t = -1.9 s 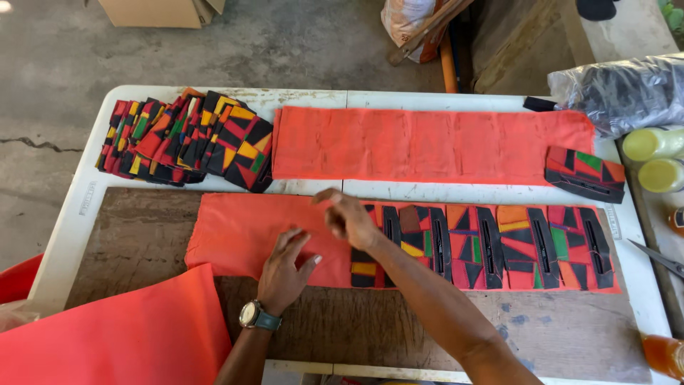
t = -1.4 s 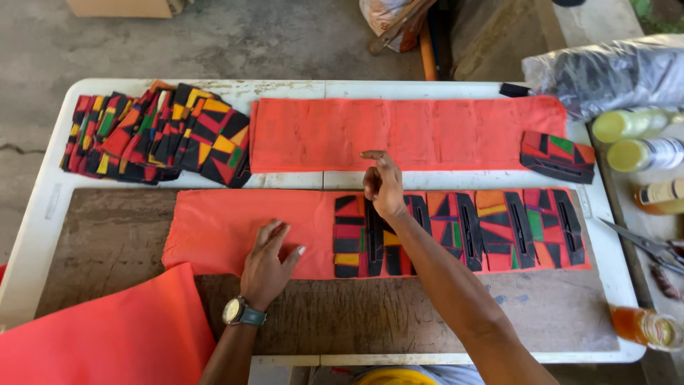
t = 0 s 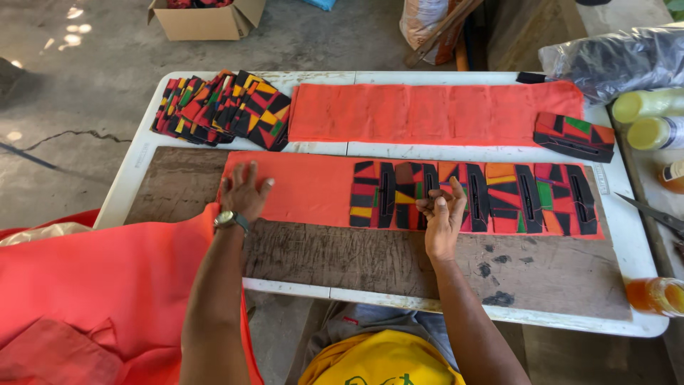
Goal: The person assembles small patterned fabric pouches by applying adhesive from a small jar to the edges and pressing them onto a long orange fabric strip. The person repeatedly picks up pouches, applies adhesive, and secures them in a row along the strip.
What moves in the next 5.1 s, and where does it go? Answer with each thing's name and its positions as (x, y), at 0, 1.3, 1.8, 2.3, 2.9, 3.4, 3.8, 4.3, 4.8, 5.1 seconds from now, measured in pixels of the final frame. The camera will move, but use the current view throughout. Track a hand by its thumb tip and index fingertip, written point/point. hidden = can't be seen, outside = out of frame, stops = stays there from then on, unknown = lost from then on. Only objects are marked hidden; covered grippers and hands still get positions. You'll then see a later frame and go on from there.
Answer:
patchwork zip pouch with yellow and green patches: (263, 114) (263, 114) (255, 93) (424, 207) (552, 251) (569, 241) (571, 237) (556, 244) (554, 248) (556, 249)
left hand: (270, 182)/(250, 162) (264, 151)/(248, 146) (269, 132)/(261, 138) (437, 189)/(443, 183) (575, 247)/(600, 236) (555, 271)/(575, 256) (552, 280)/(583, 255) (540, 253)/(556, 232) (534, 256)/(550, 238) (538, 256)/(553, 218)
right hand: (441, 198)/(452, 180) (445, 244)/(456, 220) (647, 308)/(662, 296) (677, 288)/(671, 262) outside (564, 280)/(624, 262) (619, 302)/(659, 286) (578, 296)/(584, 267) (590, 297)/(589, 273) (647, 295)/(646, 269)

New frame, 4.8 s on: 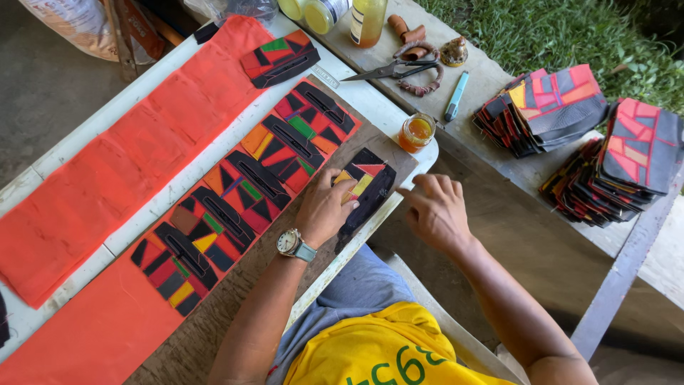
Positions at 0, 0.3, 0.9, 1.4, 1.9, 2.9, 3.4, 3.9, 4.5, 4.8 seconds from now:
patchwork zip pouch with yellow and green patches: (361, 188) (364, 188) (368, 178) (371, 178) (372, 178) (375, 172) (370, 176) (356, 167) (355, 164) (353, 170)
left hand: (356, 205)/(354, 180) (358, 202)/(342, 165) (360, 194)/(361, 163) (359, 197)/(365, 166) (361, 193)/(366, 163) (363, 191)/(366, 161) (363, 190)/(366, 161) (362, 180)/(352, 152) (364, 194)/(371, 176) (360, 205)/(366, 184)
right hand: (409, 205)/(395, 188) (433, 176)/(418, 159) (454, 151)/(433, 132) (421, 218)/(400, 174) (407, 239)/(390, 201) (446, 187)/(441, 138) (396, 264)/(373, 207) (416, 184)/(420, 169) (434, 152)/(438, 137) (406, 224)/(395, 169)

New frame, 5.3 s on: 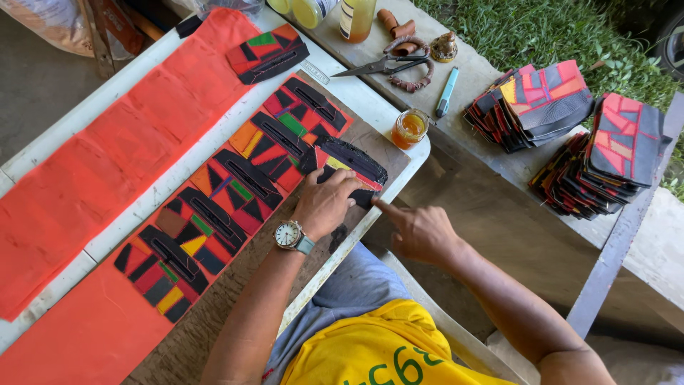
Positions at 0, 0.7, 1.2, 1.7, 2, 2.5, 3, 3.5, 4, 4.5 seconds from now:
patchwork zip pouch with yellow and green patches: (344, 171) (346, 168) (349, 171) (350, 171) (351, 170) (354, 178) (356, 190) (350, 182) (345, 183) (354, 185)
left hand: (351, 201)/(356, 182) (363, 190)/(361, 185) (372, 199)/(367, 187) (335, 154)/(332, 162) (365, 176)/(359, 181) (354, 193)/(363, 178) (357, 195)/(339, 158) (350, 180)/(331, 141) (339, 179)/(336, 151) (341, 176)/(339, 158)
right hand: (400, 238)/(378, 198) (428, 149)/(415, 124) (442, 148)/(421, 121) (461, 150)/(464, 116) (422, 200)/(410, 140) (404, 209)/(392, 158) (433, 149)/(419, 123) (434, 160)/(416, 134) (386, 247)/(364, 188) (377, 257)/(353, 213)

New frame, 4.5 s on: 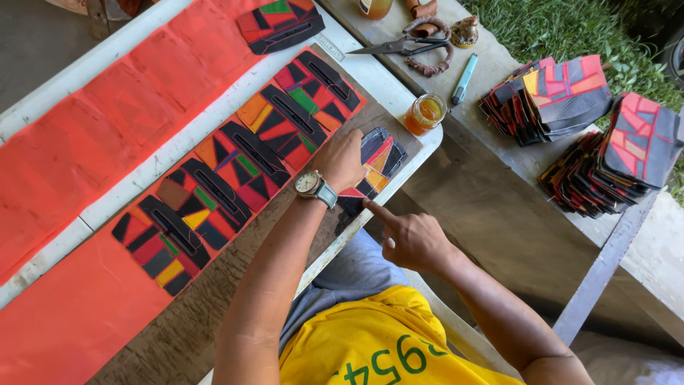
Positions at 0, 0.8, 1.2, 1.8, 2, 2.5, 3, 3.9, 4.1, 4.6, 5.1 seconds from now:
patchwork zip pouch with yellow and green patches: (369, 171) (348, 158) (350, 165) (352, 163) (351, 162) (336, 171) (190, 184) (99, 307) (99, 308) (99, 304) (87, 325)
left hand: (357, 160)/(356, 142) (346, 163)/(327, 150) (347, 167)/(328, 155) (348, 167)/(328, 155) (349, 167)/(327, 154) (332, 166)/(324, 151) (183, 209)/(135, 187) (87, 303)/(49, 304) (93, 302)/(52, 304) (96, 338)/(74, 330) outside/(26, 288)
right hand: (390, 244)/(369, 199) (437, 136)/(441, 119) (398, 230)/(383, 180) (392, 229)/(373, 201) (393, 232)/(367, 200) (372, 198)/(363, 174) (233, 220)/(247, 151) (229, 241)/(222, 179) (228, 241)/(221, 181) (230, 239)/(222, 183) (234, 246)/(217, 195)

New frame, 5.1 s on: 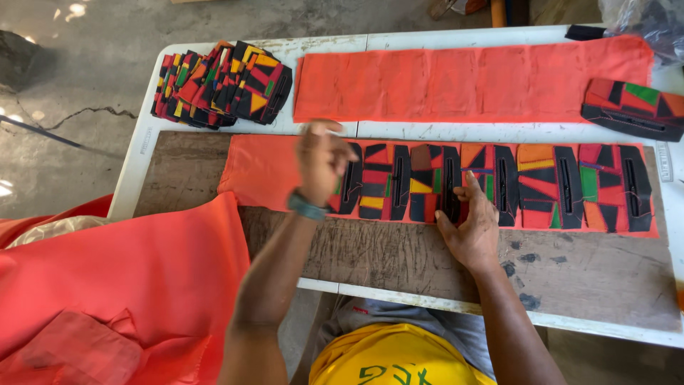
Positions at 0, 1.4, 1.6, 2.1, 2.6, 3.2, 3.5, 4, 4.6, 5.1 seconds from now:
patchwork zip pouch with yellow triangle: (263, 91) (263, 91) (263, 91) (263, 91) (263, 91) (263, 91) (263, 91) (263, 91) (267, 84) (269, 79)
left hand: (317, 132)/(339, 134) (307, 113)/(324, 119) (309, 92)/(325, 100) (369, 94)/(381, 105) (360, 144)/(375, 151) (328, 170)/(345, 176) (300, 155)/(319, 163) (352, 91)/(365, 105) (281, 107)/(246, 95) (268, 88)/(270, 99)
right hand: (439, 218)/(471, 175) (436, 214)/(463, 171) (437, 213)/(464, 170) (436, 213)/(466, 170) (436, 215)/(466, 174) (438, 223)/(467, 179) (440, 219)/(469, 177) (442, 215)/(469, 173) (449, 214)/(472, 178) (469, 228)/(491, 195)

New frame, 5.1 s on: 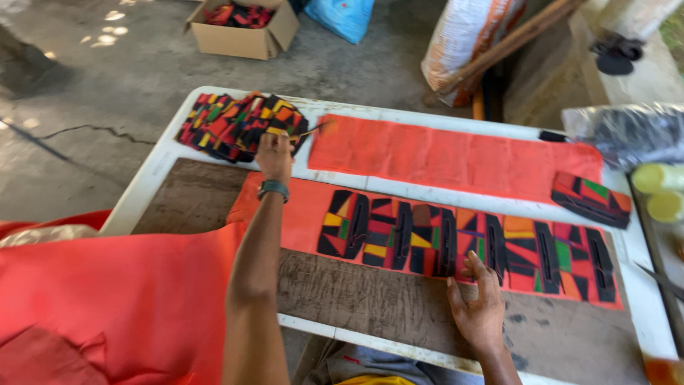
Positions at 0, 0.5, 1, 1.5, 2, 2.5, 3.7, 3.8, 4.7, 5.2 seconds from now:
patchwork zip pouch with yellow triangle: (286, 126) (485, 262) (530, 321) (563, 318) (556, 320) (551, 315) (583, 316) (586, 316) (560, 311) (551, 313)
left hand: (283, 134)/(282, 143) (483, 236)/(476, 223) (538, 321)/(562, 310) (562, 350)/(583, 332) (544, 309)/(557, 295) (536, 356)/(563, 339) (556, 351)/(574, 337) (560, 347)/(568, 333) (551, 332)/(562, 305) (542, 370)/(569, 345)
right hand: (452, 282)/(473, 254) (478, 293)/(557, 259) (656, 369)/outside outside (557, 336)/(592, 304) (591, 383)/(636, 373) (601, 380)/(624, 348) (594, 378)/(613, 344) (565, 341)/(614, 327) outside/(633, 366)

